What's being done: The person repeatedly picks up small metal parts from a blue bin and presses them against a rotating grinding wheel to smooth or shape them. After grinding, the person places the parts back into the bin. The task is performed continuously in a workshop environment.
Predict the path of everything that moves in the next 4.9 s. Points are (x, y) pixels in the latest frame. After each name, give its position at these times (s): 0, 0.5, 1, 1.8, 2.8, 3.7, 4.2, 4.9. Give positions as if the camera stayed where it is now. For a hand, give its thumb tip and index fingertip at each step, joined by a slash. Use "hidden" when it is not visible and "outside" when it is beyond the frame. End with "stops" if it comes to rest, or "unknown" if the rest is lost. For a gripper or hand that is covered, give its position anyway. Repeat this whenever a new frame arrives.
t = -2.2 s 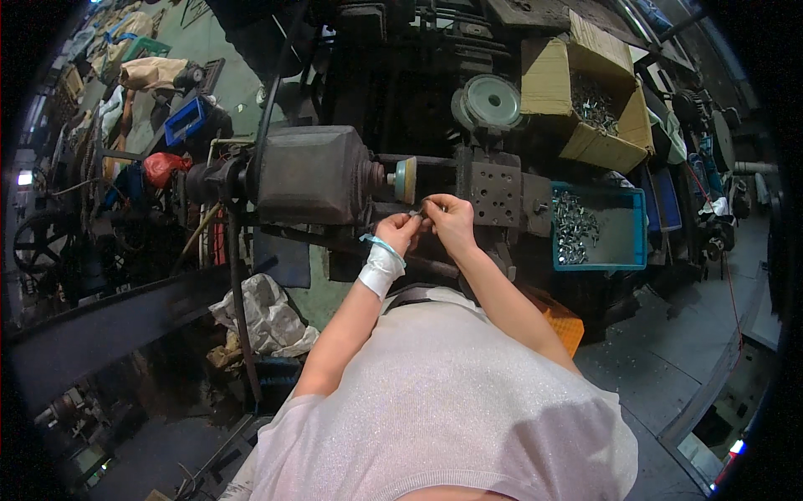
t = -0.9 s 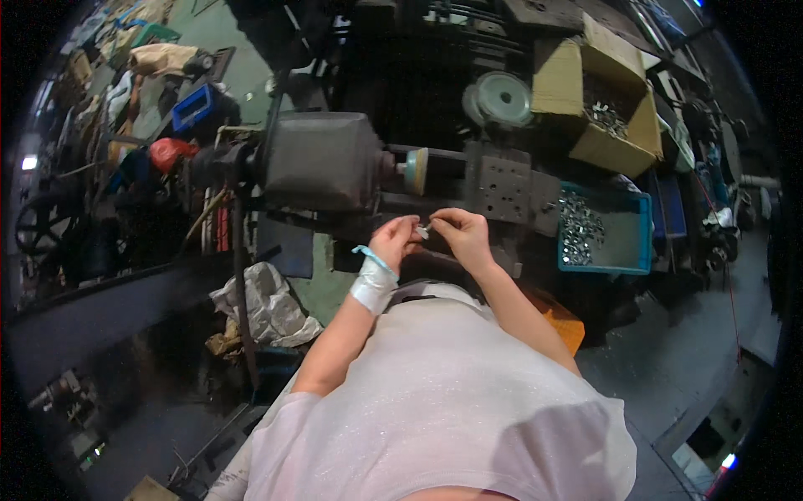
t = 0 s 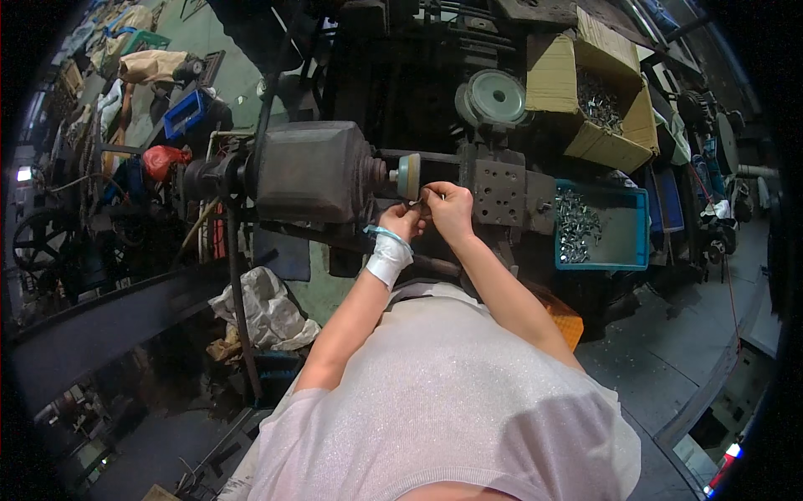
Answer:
small silver metal part: (418, 205) (418, 210) (418, 210) (426, 220) hidden hidden hidden hidden
handful of small metal parts: hidden hidden hidden hidden hidden hidden (572, 219) (584, 232)
left hand: (418, 209)/(419, 209) (413, 216)/(421, 221) (419, 214)/(421, 217) (429, 225)/(430, 221) (407, 244)/(413, 268) (439, 262)/(440, 279) (442, 265)/(442, 279) (446, 251)/(449, 264)
right hand: (427, 191)/(426, 189) (430, 204)/(426, 201) (427, 199)/(426, 198) (439, 213)/(434, 208) (649, 132)/(626, 137) (559, 232)/(570, 212) (560, 231)/(567, 215) (593, 225)/(591, 220)

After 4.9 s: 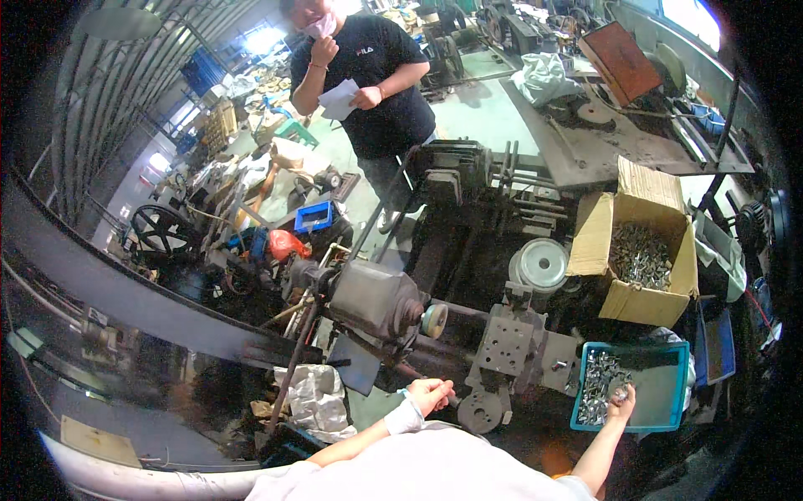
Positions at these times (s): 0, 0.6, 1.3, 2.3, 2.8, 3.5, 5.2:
handful of small metal parts: (619, 395) (619, 389) hidden (412, 394) (423, 389) hidden hidden
small silver metal part: hidden hidden hidden (447, 374) (440, 370) (442, 354) (443, 349)
left hand: (450, 383)/(451, 395) (453, 378)/(454, 389) (452, 358)/(474, 371) (427, 370)/(430, 381) (439, 374)/(444, 372) (442, 357)/(445, 361) (443, 353)/(444, 359)
right hand: (629, 386)/(628, 382) (640, 383)/(630, 380) (422, 392)/(431, 380) (462, 356)/(449, 365) (446, 359)/(443, 363) (449, 345)/(450, 348) (450, 341)/(451, 341)

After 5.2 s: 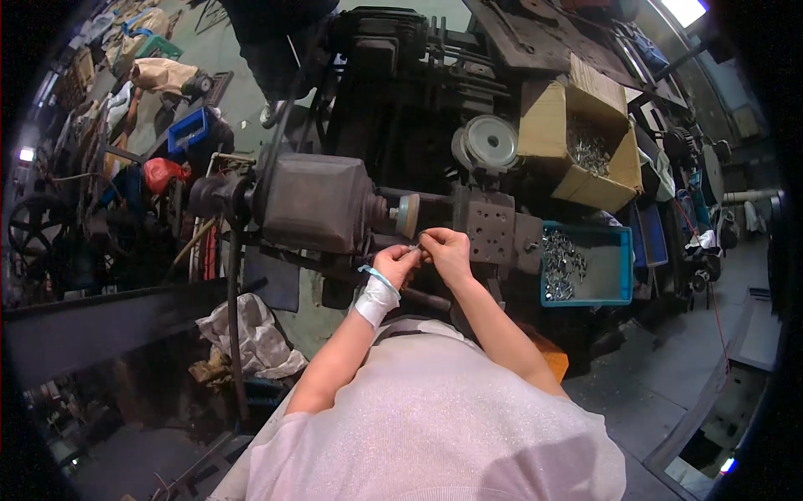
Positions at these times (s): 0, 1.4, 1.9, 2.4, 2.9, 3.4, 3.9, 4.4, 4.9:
left hand: (418, 251)/(419, 258) (404, 255)/(419, 261) (417, 262)/(419, 263) (413, 245)/(415, 255) (415, 241)/(418, 251) (411, 254)/(416, 263) (414, 245)/(414, 252) (414, 242)/(414, 252) (395, 249)/(413, 253)
right hand: (423, 236)/(422, 235) (412, 269)/(412, 266) (425, 251)/(424, 253) (423, 231)/(420, 232) (421, 230)/(419, 230) (425, 248)/(419, 243) (421, 230)/(420, 229) (420, 228)/(419, 228) (409, 272)/(407, 270)

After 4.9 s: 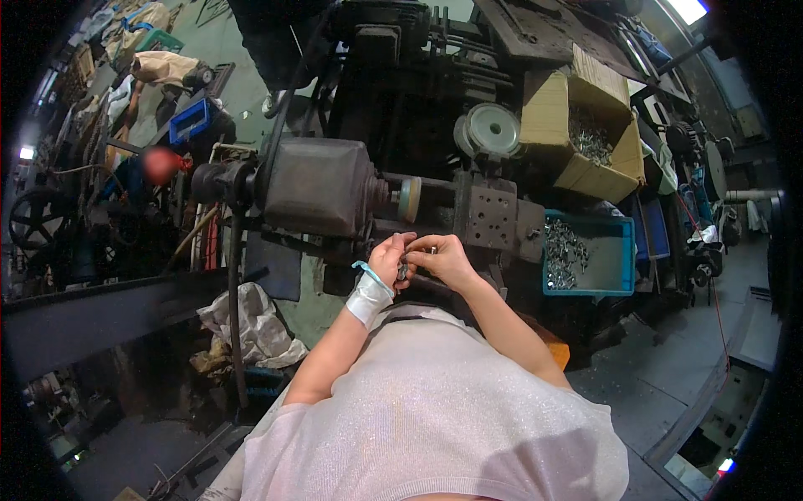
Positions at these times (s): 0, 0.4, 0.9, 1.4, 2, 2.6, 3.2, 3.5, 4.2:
small silver metal part: hidden (413, 243) (415, 226) (416, 225) (419, 234) (416, 224) hidden hidden hidden
small silver metal part: hidden hidden hidden hidden hidden hidden hidden (407, 261) (416, 245)
left hand: (397, 232)/(415, 237) (412, 247)/(416, 247) (417, 229)/(420, 238) (416, 226)/(420, 237) (416, 235)/(418, 244) (415, 227)/(416, 237) (398, 236)/(410, 237) (396, 241)/(400, 231) (415, 248)/(414, 243)
right hand: (410, 256)/(409, 254) (424, 237)/(423, 236) (425, 214)/(424, 218) (423, 212)/(422, 214) (428, 224)/(425, 224) (424, 214)/(421, 213) (434, 236)/(431, 238) (414, 260)/(410, 264) (425, 243)/(428, 242)

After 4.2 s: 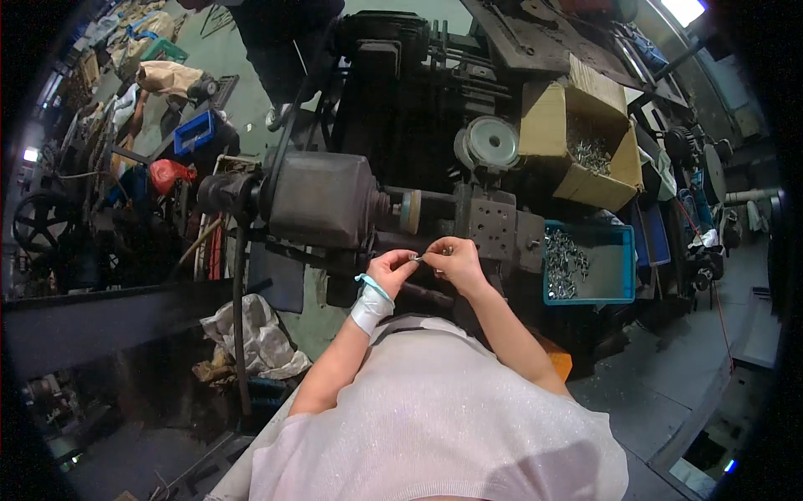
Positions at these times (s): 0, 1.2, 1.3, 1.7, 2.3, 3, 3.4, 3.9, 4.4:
small silver metal part: (417, 258) (415, 238) (416, 241) (423, 247) (415, 239) hidden hidden hidden hidden
small silver metal part: hidden hidden hidden hidden hidden hidden (407, 280) (415, 265) (415, 249)
left hand: (416, 261)/(415, 256) (418, 243)/(418, 250) (418, 246)/(418, 255) (413, 249)/(416, 255) (417, 243)/(417, 251) (397, 248)/(413, 252) (387, 252)/(399, 247) (404, 260)/(412, 260) (417, 255)/(418, 257)
right hand: (426, 256)/(429, 255) (424, 228)/(423, 228) (426, 231)/(423, 231) (429, 240)/(425, 238) (424, 228)/(423, 228) (449, 234)/(443, 242) (419, 280)/(422, 269) (427, 266)/(427, 261) (423, 243)/(423, 242)

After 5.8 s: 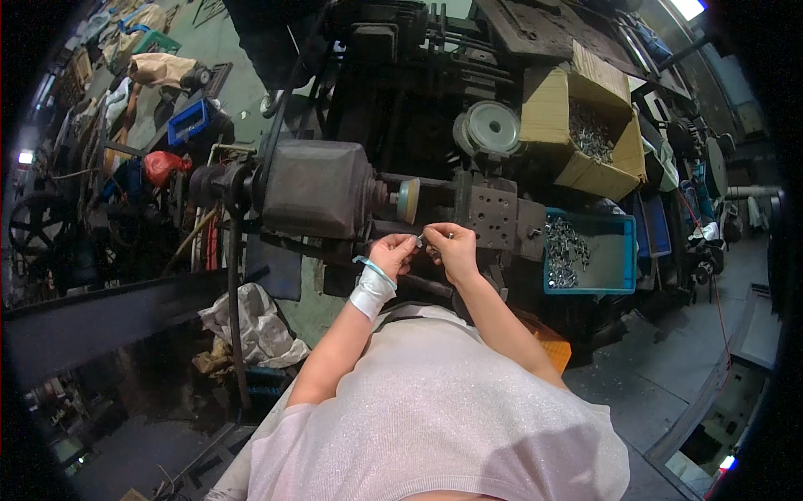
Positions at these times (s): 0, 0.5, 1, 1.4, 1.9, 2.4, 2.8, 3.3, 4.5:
small silver metal part: hidden hidden hidden (398, 268) (410, 253) (415, 229) stops
left hand: (413, 237)/(414, 242) (415, 228)/(415, 235) (412, 234)/(417, 237) (380, 245)/(404, 237) (410, 256)/(411, 249) (417, 233)/(420, 238) (414, 230)/(416, 235) (409, 238)/(416, 244) (419, 234)/(419, 236)
right hand: (427, 230)/(426, 228) (423, 215)/(423, 213) (437, 218)/(433, 217) (415, 262)/(414, 265) (420, 245)/(420, 244) (426, 217)/(426, 217) (422, 214)/(423, 214) (430, 226)/(427, 222) (427, 220)/(425, 217)

